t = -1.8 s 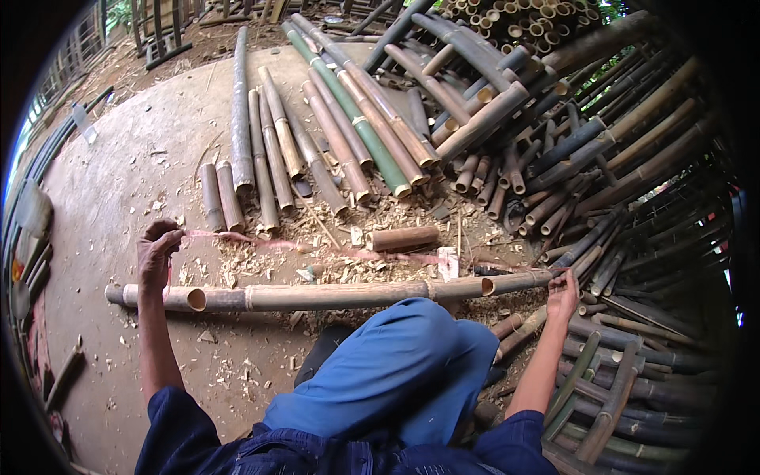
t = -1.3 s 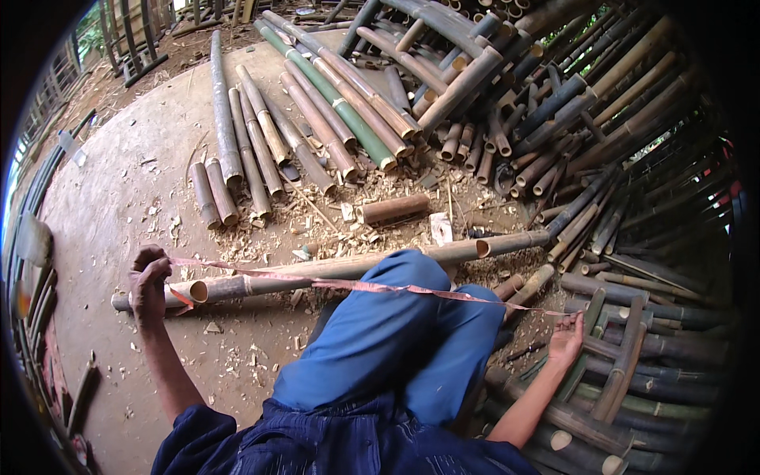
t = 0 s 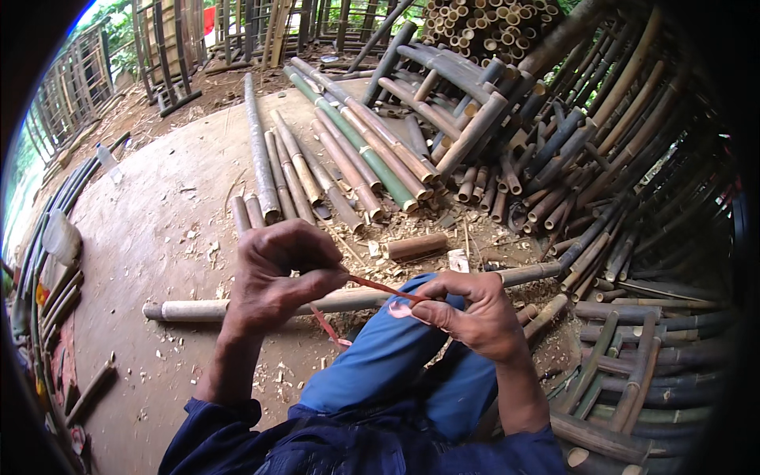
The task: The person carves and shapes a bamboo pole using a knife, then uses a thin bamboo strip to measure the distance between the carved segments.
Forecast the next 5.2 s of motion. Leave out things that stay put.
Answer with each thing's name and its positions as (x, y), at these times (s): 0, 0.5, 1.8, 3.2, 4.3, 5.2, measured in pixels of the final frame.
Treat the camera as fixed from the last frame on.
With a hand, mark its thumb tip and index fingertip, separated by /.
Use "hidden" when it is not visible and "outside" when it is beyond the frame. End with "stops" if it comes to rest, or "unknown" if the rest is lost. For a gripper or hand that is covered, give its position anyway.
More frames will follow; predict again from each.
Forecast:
pink measuring strip: (380, 287) (413, 277) (424, 250) (411, 279) (394, 280) (383, 282)
left hand: (342, 277)/(335, 258) (346, 257)/(336, 240) (183, 163)/(183, 154) (185, 193)/(184, 188) (176, 206)/(175, 203) (193, 244)/(194, 240)
right hand: (415, 314)/(414, 304) (487, 305)/(480, 292) (558, 307)/(555, 306) (567, 325)/(562, 323) (522, 345)/(523, 342) (507, 289)/(508, 291)

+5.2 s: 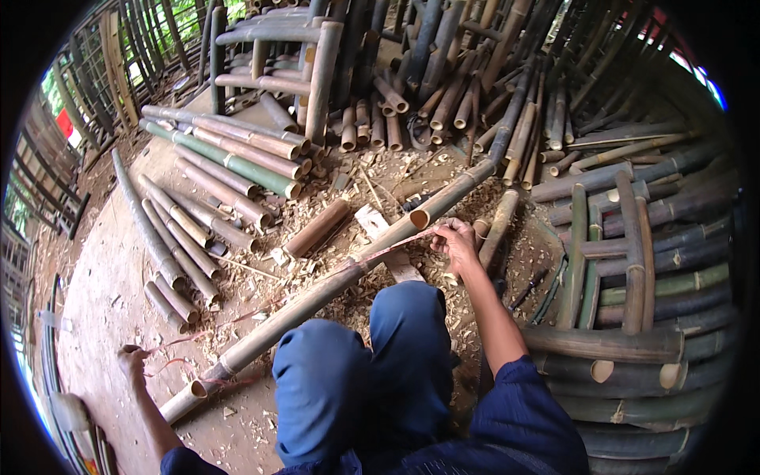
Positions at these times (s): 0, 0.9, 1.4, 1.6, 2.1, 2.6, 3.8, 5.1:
pink measuring strip: (297, 293) (316, 300) (316, 298) (315, 298) (313, 312) (291, 329) (290, 327) (278, 331)
left hand: (140, 353)/(139, 348) (186, 384)/(182, 381) (188, 386)/(184, 382) (186, 387)/(181, 384) (194, 393)/(190, 389) (202, 390)/(197, 388) stops
right hand: (436, 226)/(439, 226) (423, 227)/(424, 229) (423, 223)/(424, 225) (421, 223)/(423, 225) (428, 221)/(431, 222) (438, 211)/(445, 221) (438, 205)/(446, 216) unknown

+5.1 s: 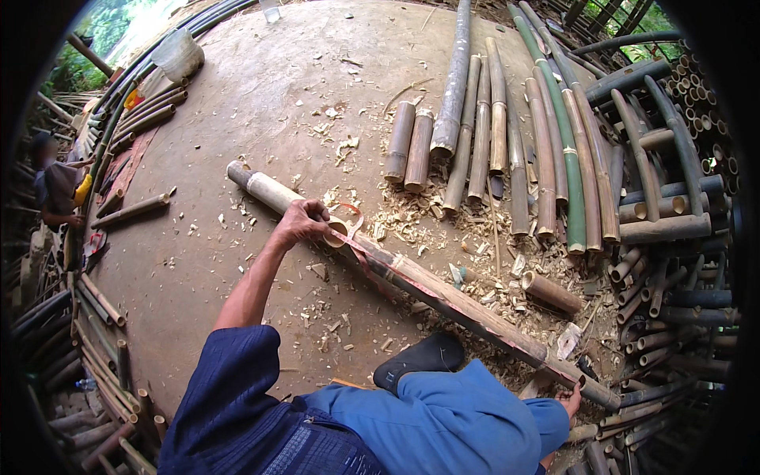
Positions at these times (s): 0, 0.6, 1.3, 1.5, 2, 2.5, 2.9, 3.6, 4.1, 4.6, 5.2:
pink measuring strip: (451, 303) (452, 303) (450, 313) (464, 322) (460, 311) (454, 314) (451, 309) (453, 312) (453, 311) (447, 311) (461, 316)
left hand: (329, 230)/(327, 219) (329, 231)/(326, 221) (315, 222)/(314, 212) (325, 222)/(319, 218) (321, 214)/(319, 208) (323, 227)/(321, 217) (322, 227)/(320, 217) (318, 221)/(316, 211) (318, 224)/(317, 214) (322, 230)/(321, 220) (307, 219)/(304, 212)

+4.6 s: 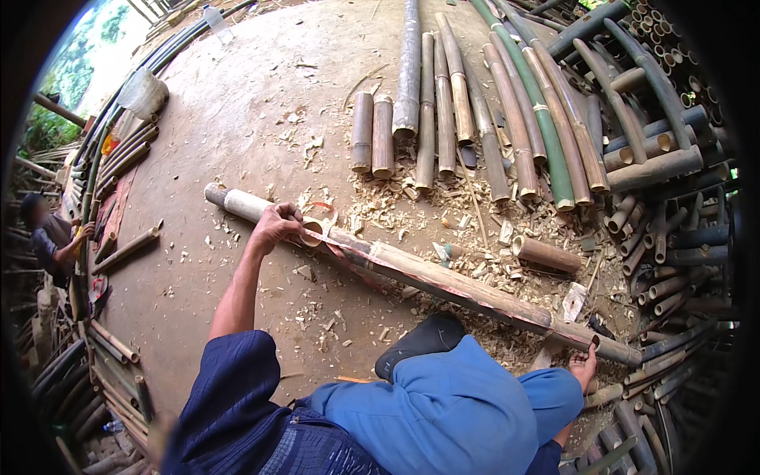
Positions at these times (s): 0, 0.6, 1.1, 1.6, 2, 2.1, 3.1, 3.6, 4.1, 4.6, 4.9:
pink measuring strip: (442, 291) (456, 293) (471, 298) (452, 336) (437, 364) (433, 359) (474, 388) (463, 384) (454, 380) stops
long bamboo pole with two carved holes: (427, 277) (427, 277) (427, 277) (427, 277) (493, 296) (489, 295) (581, 337) (595, 360) (607, 396) (641, 370) (669, 363)
left hand: (302, 229)/(300, 220) (286, 222)/(282, 216) (291, 216)/(290, 206) (271, 234)/(271, 218) (408, 274)/(415, 257) (405, 273)/(410, 256) (521, 350)/(512, 325) (591, 365)/(576, 359) (437, 366)/(439, 352) (433, 354)/(434, 345) (436, 354)/(436, 346)
right hand: (595, 341)/(590, 353) (587, 333)/(586, 338) (584, 342)/(583, 345) (506, 376)/(512, 370) (502, 310)/(492, 304) (509, 309)/(498, 300) (533, 363)/(528, 355) (502, 376)/(487, 364) (522, 420)/(521, 413) (602, 376)/(594, 389) (647, 387)/(641, 396)

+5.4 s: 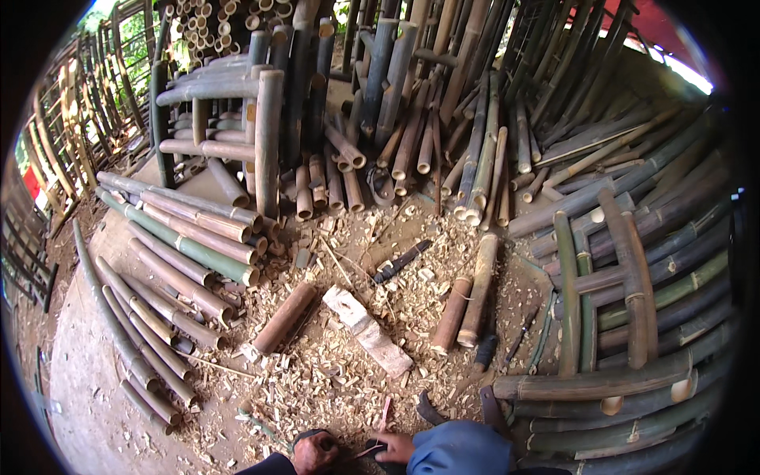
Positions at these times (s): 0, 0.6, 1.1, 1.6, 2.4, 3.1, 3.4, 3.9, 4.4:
pink measuring strip: (375, 445) hidden hidden (339, 382) hidden hidden hidden hidden hidden
tan-brown bamboo tube: (408, 138) (408, 138) (408, 138) (408, 138) (408, 138) (418, 124) (420, 128) (399, 135) (399, 135)
dark brown bamboo tube: hidden hidden hidden hidden (404, 156) (404, 156) (404, 156) (395, 169) (404, 133)
left hand: (338, 448)/(335, 444) (331, 457)/(334, 450) (283, 465)/(283, 455) (317, 367)/(315, 358) (357, 391)/(357, 387) stops
right hand: (374, 452)/(367, 435) (406, 429)/(404, 422) (406, 417)/(404, 416) (417, 341)/(418, 341) (404, 177)/(411, 185) (432, 157)/(421, 162) (433, 159)/(426, 166) (389, 187)/(408, 188) (393, 180)/(417, 176)

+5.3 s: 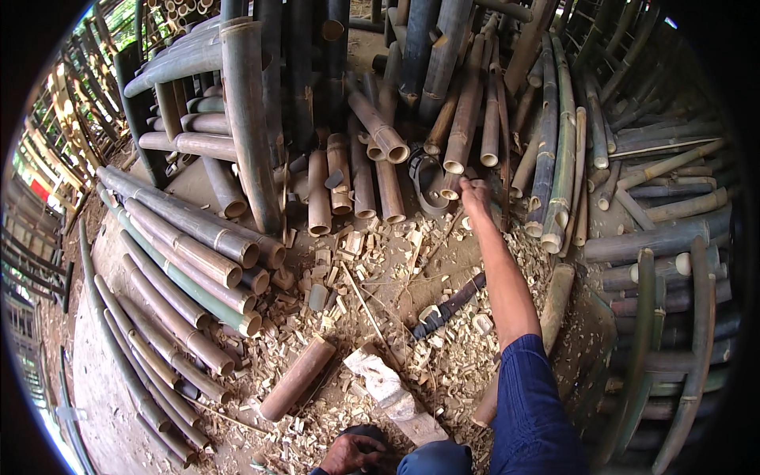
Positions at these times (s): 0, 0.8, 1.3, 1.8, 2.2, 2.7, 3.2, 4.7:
brown bamboo pole: (492, 113) (478, 113) (478, 141) (432, 356) (389, 342) (422, 341) (475, 320) (477, 98)
left hand: (381, 455)/(381, 449) (382, 457)/(385, 453) (382, 453)/(382, 448) (324, 424)/(330, 386) (341, 440)/(326, 421) (374, 473)/(365, 450) (437, 422)/(430, 380) (403, 356)/(390, 341)
right hand: (463, 178)/(474, 179) (471, 153)/(488, 155) (483, 193)/(471, 199) (360, 451)/(338, 430) outside/(325, 464) outside/(370, 456) (425, 458)/(432, 429) (434, 183)/(459, 183)

